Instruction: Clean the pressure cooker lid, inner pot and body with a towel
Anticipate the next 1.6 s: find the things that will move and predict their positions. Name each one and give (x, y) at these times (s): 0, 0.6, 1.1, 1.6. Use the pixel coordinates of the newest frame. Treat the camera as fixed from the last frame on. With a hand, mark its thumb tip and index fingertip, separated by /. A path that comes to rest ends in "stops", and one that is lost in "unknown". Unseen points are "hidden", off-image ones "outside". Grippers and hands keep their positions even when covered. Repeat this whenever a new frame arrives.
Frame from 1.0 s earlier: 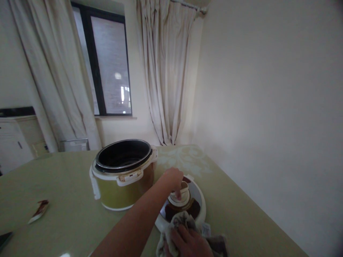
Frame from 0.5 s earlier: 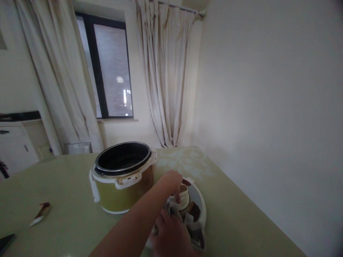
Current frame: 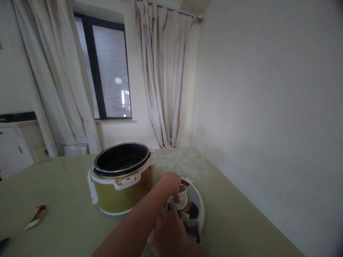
white and brown pressure cooker lid: (185, 203) (177, 212) stops
gray patterned towel: (183, 223) (200, 195) (192, 204) (190, 214)
left hand: (177, 205)/(178, 189) (177, 203)/(176, 194) (177, 199)/(176, 190) (184, 196)/(179, 188)
right hand: (146, 231)/(145, 225) (191, 197)/(190, 191) (189, 211)/(184, 198) (192, 225)/(186, 210)

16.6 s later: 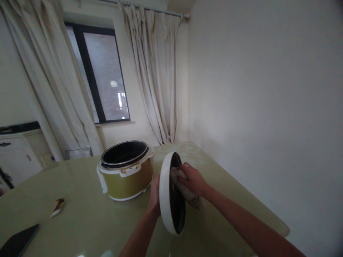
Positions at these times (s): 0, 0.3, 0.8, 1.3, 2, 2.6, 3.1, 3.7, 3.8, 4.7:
white and brown pressure cooker lid: (172, 193) (178, 181) (187, 174) (191, 167) (182, 162) stops
gray patterned towel: (186, 189) (191, 207) (211, 182) (209, 180) (206, 184) (207, 184) (207, 183) (217, 177) (218, 181) (163, 174)
black and copper inner pot: (124, 153) (124, 153) (124, 153) (124, 153) (125, 152) (126, 153) (139, 129) (173, 191) (168, 191) (163, 195)
left hand: (165, 171)/(169, 177) (167, 161)/(171, 169) (187, 161)/(184, 161) (197, 159)/(192, 157) (135, 160)/(128, 169) (131, 157)/(126, 163) (146, 149)/(143, 152) (180, 215)/(179, 222) (179, 215)/(176, 224) (178, 210)/(169, 214)
right hand: (179, 178)/(177, 172) (182, 177)/(178, 175) (214, 168)/(217, 170) (210, 168)/(214, 167) (208, 170)/(212, 169) (209, 170)/(213, 171) (209, 169)/(213, 172) (223, 170)/(220, 170) (228, 172)/(221, 170) (158, 198)/(158, 200)

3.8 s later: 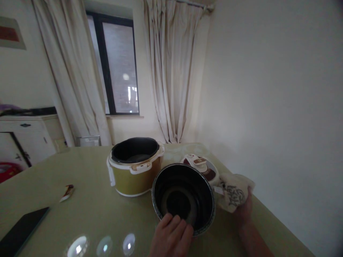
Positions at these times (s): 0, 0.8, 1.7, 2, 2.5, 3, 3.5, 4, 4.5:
gray patterned towel: (233, 191) (173, 175) (179, 197) (183, 210) (184, 210) (196, 195) (175, 168) (202, 225) (191, 215)
black and copper inner pot: (183, 198) (176, 200) (172, 191) (175, 191) (181, 195) (182, 198) (182, 200) (179, 195) hidden
left hand: (193, 227)/(189, 235) (191, 219)/(180, 221) (183, 228)/(160, 191) (176, 222)/(155, 186) (183, 225)/(161, 186) (182, 231)/(170, 209) (179, 233)/(165, 216) (173, 219)/(165, 197) unknown
right hand: (246, 183)/(236, 180) (166, 200)/(165, 201) unknown

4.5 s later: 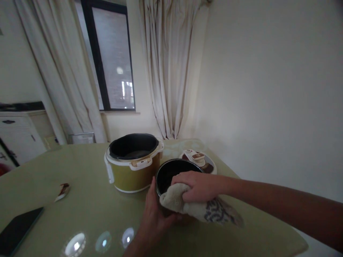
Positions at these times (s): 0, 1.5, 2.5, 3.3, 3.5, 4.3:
gray patterned towel: (193, 206) (192, 202) (202, 204) (181, 209) (175, 193) (186, 168)
black and copper inner pot: hidden (181, 188) (181, 190) (186, 191) (186, 190) (186, 193)
right hand: (183, 201)/(172, 194) (177, 208)/(173, 206) (193, 208)/(186, 205) (183, 215)/(174, 212) (180, 210)/(176, 211) (177, 188)/(179, 189)

